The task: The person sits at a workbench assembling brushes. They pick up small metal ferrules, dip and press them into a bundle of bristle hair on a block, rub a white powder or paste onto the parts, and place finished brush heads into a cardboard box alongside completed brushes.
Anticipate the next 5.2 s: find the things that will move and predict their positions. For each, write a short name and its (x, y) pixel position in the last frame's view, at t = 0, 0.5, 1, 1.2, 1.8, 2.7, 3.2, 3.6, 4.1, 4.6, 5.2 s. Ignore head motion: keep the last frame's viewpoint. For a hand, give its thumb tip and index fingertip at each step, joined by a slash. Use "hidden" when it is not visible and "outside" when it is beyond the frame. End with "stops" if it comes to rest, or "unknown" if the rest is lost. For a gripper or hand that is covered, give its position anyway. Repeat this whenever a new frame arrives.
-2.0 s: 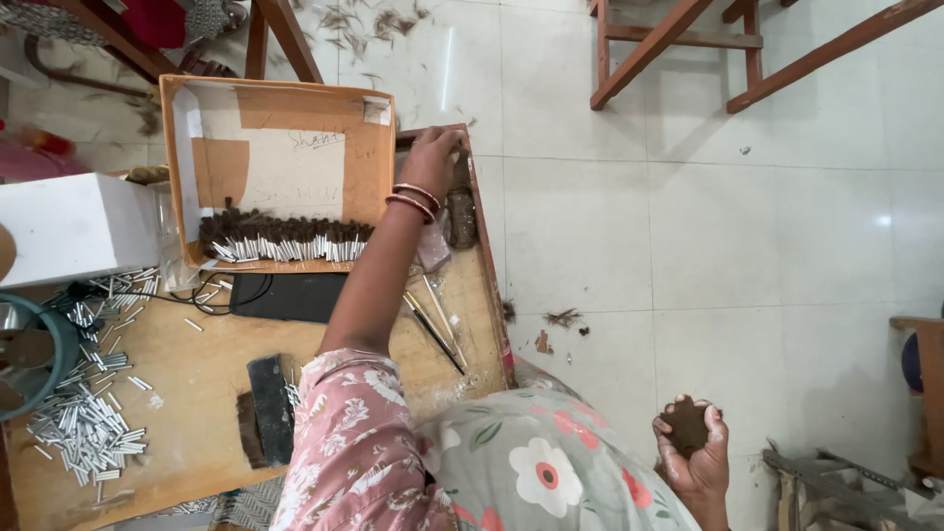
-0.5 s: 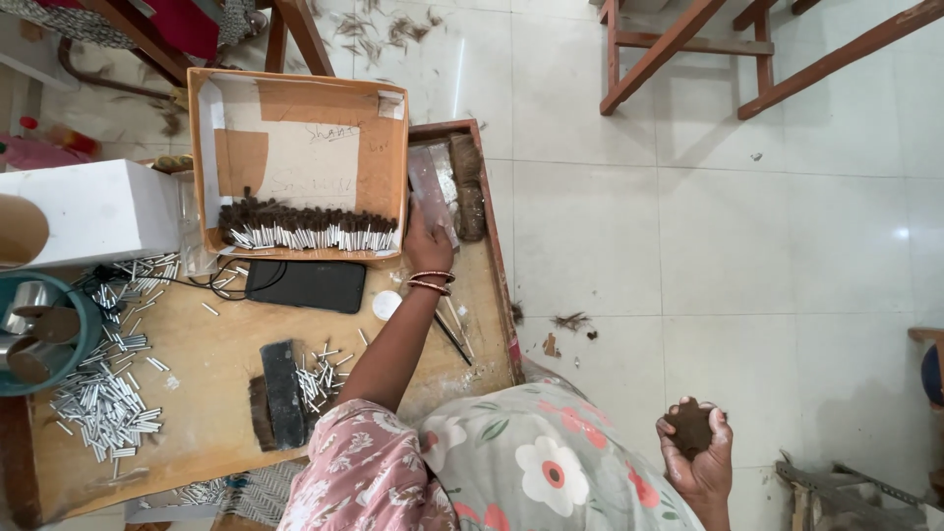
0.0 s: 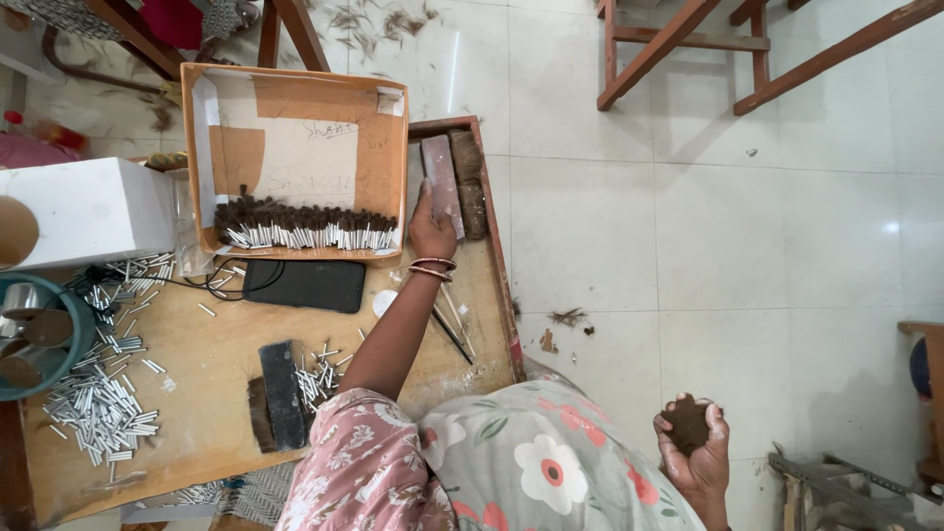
pink rectangular stone block: (441, 186) (430, 202) stops
large bundle of brown bristle hair: (686, 423) (667, 396) (533, 330) (508, 324) (469, 298) (480, 298) (478, 299) (479, 299) (484, 329) (486, 311) (483, 307)
left hand: (446, 210)/(426, 177) (445, 210)/(425, 188) (427, 332)/(434, 304) (450, 342)/(458, 309) (427, 314)/(439, 281) (447, 315)/(448, 276) (443, 316)/(441, 275) (443, 316)/(445, 277) (458, 312)/(455, 276) (464, 320)/(450, 277) (437, 308)/(434, 275)
right hand: (715, 406)/(704, 408) (687, 376)/(676, 377) (533, 317)/(528, 321) (505, 312)/(505, 313) (447, 292)/(451, 288) (476, 320)/(481, 281) (473, 312)/(452, 271) (473, 308)/(455, 283) (471, 311)/(457, 291) (485, 281)/(484, 267) (461, 281)/(455, 269)

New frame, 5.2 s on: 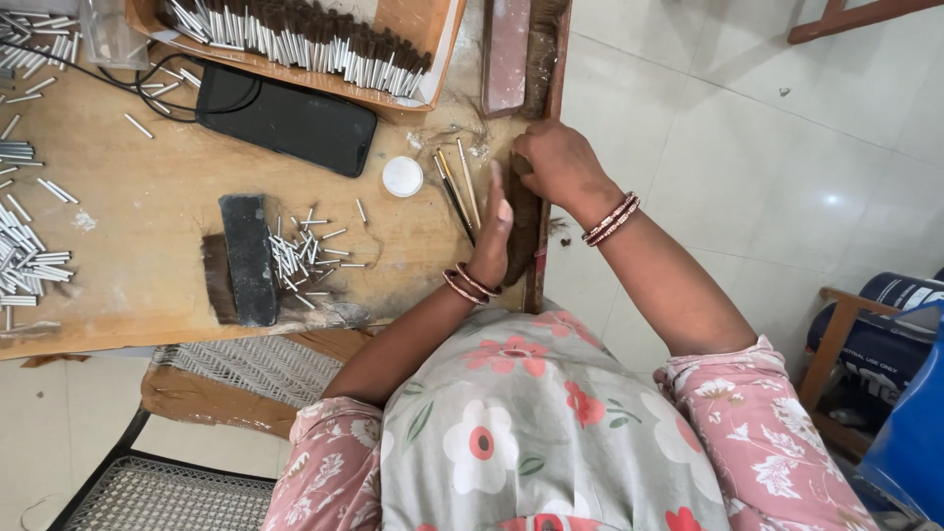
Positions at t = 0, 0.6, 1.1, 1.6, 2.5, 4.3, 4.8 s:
left hand: (507, 204)/(497, 160) (508, 194)/(502, 150) (497, 244)/(491, 190) (510, 317)/(498, 249) (348, 330)/(332, 311) unknown
right hand: (529, 177)/(525, 158) (584, 193)/(591, 157) (617, 247)/(629, 225) (633, 296)/(644, 275) (613, 337)/(614, 309) (766, 279)/(755, 293) (626, 230)/(630, 211)

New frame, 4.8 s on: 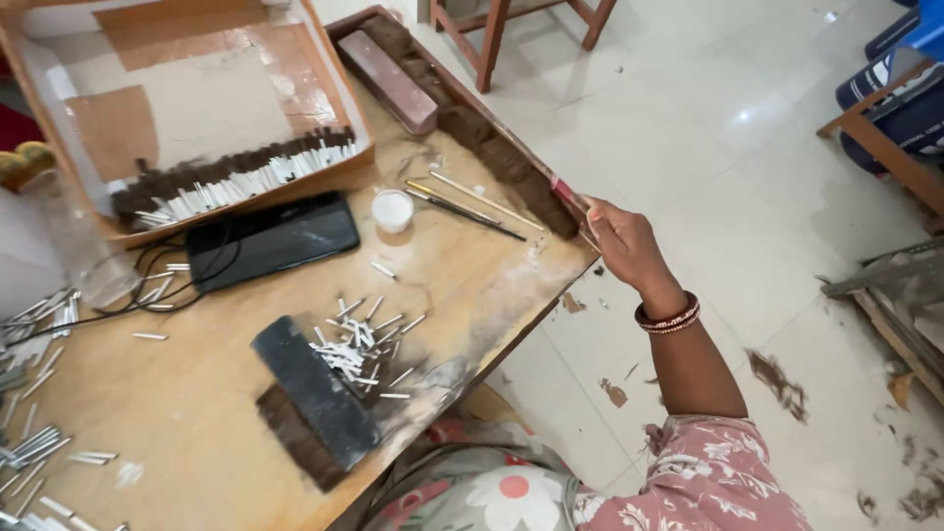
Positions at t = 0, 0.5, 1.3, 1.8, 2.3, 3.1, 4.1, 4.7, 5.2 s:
large bundle of brown bristle hair: (519, 174) (519, 174) (527, 173) (541, 179) (529, 167) (515, 174) (500, 145) stops
small bundle of brown bristle hair: hidden hidden hidden hidden (573, 245) (588, 268) hidden (588, 247) (548, 225)
right hand: (591, 209)/(581, 198) (587, 277)/(559, 214) (592, 251)/(560, 219) (617, 278)/(564, 214) (598, 261)/(556, 231) (609, 281)/(578, 262) (596, 263)/(573, 249) (608, 242)/(595, 236) (546, 234)/(535, 214)

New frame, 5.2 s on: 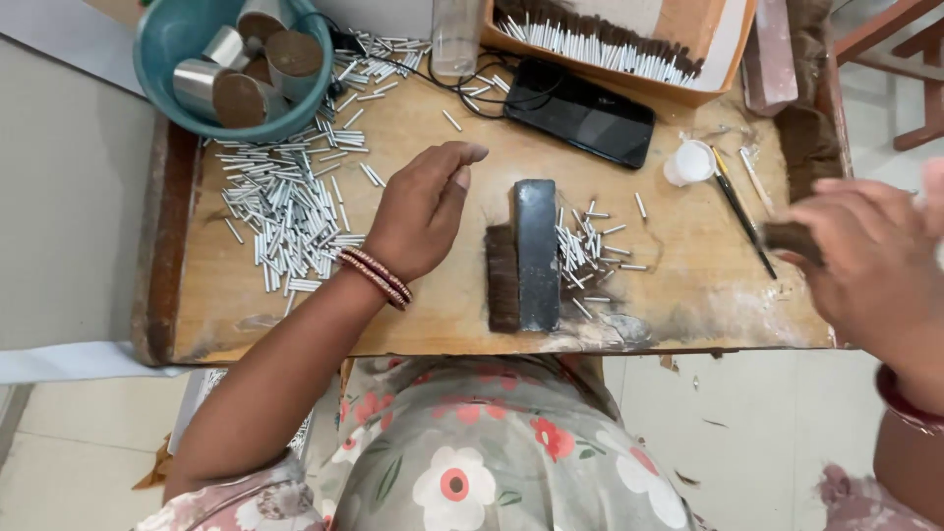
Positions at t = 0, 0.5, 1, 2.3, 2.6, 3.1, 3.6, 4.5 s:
small bundle of brown bristle hair: (789, 239) (395, 222) (377, 236) (397, 243) (390, 238) (398, 244) (401, 243) (392, 244)
left hand: (463, 172)/(476, 154) (324, 207)/(347, 187) (397, 197)/(420, 190) (389, 273)/(384, 218) (375, 266)/(384, 207) (392, 249)/(399, 238) (393, 248)/(400, 240) (382, 274)/(379, 247)
right hand: (777, 247)/(786, 222) (423, 262)/(392, 256) (423, 271)/(362, 275) (404, 299)/(380, 190) (402, 270)/(380, 189) (402, 275)/(362, 171) (405, 261)/(358, 173) (409, 264)/(363, 180)

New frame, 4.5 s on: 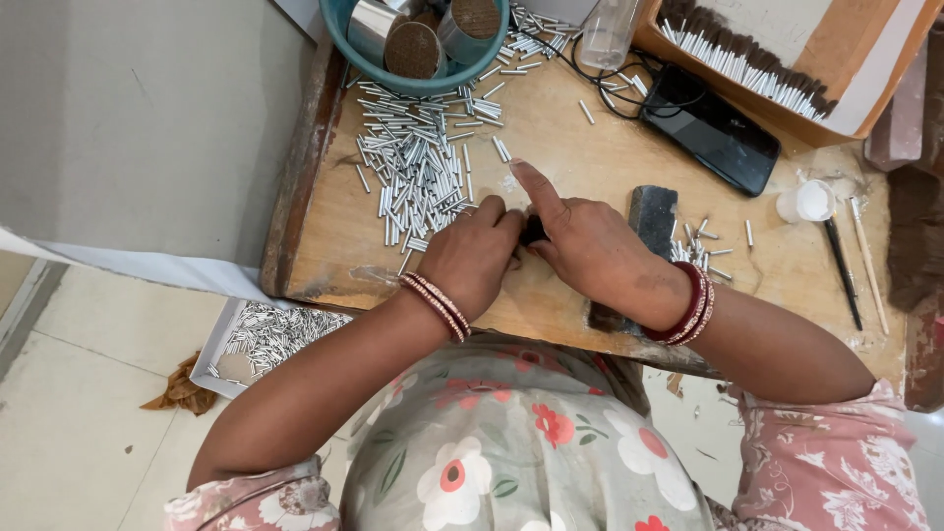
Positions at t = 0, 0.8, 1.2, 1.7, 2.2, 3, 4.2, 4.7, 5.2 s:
small bundle of brown bristle hair: (531, 230) (516, 244) (539, 237) (544, 250) (544, 246) (556, 253) (597, 272) (623, 272) (635, 276)
flat tuft of dark brown bristle hair: (605, 317) (605, 317) (605, 317) hidden hidden (621, 271) (625, 193) (617, 215) (632, 181)
left hand: (507, 255)/(512, 228) (347, 426)/(349, 415) (491, 224)/(505, 176) (504, 235)/(518, 184) (503, 247)/(513, 187) (552, 301)/(571, 186) (577, 299)/(609, 243) (622, 287)/(607, 213) (625, 261)/(620, 198)
right hand: (536, 253)/(524, 161) (524, 253)/(495, 177) (603, 237)/(596, 159) (633, 252)/(589, 203) (650, 259)/(604, 207) (604, 327)/(617, 231) (614, 218)/(629, 189) (610, 234)/(621, 208) (658, 265)/(672, 210)

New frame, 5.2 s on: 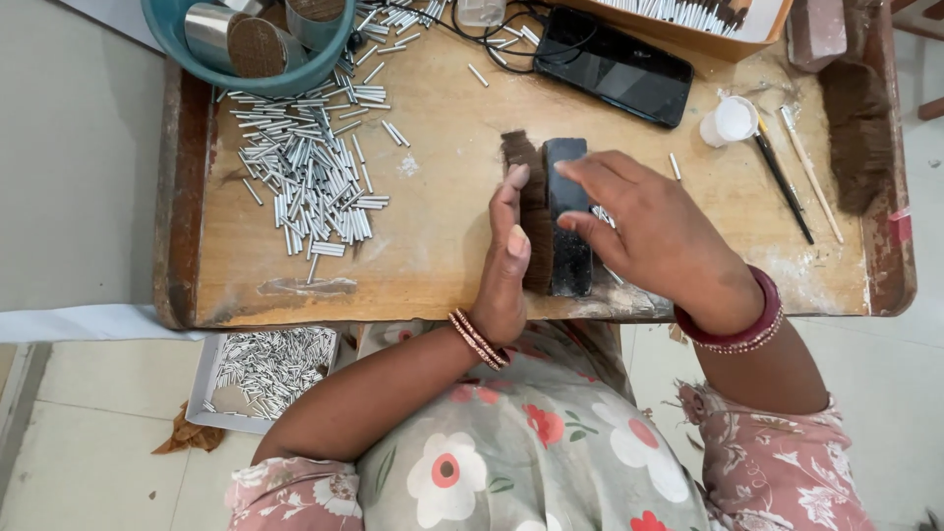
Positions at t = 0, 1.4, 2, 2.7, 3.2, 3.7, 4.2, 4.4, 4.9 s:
small bundle of brown bristle hair: (537, 248) (507, 250) (491, 242) (520, 232) (540, 210) (548, 239) (583, 227) stops
narrow tuft of brown bristle hair: hidden (643, 268) (493, 272) (518, 295) (541, 273) (548, 298) (584, 293) stops
left hand: (514, 237)/(514, 169) (512, 287)/(509, 226) (467, 243)/(482, 187) (481, 219)/(506, 162) (493, 165)/(520, 122) (533, 249)/(533, 185) (483, 234)/(443, 171) (427, 255)/(379, 206) (430, 273)/(369, 232)
right hand: (563, 230)/(560, 170) (618, 272)/(618, 249) (517, 283)/(514, 273) (521, 295)/(524, 228) (572, 228)/(589, 163) (663, 261)/(696, 216) (765, 253)/(781, 240) (901, 238)/(927, 232) (761, 111)/(762, 108)

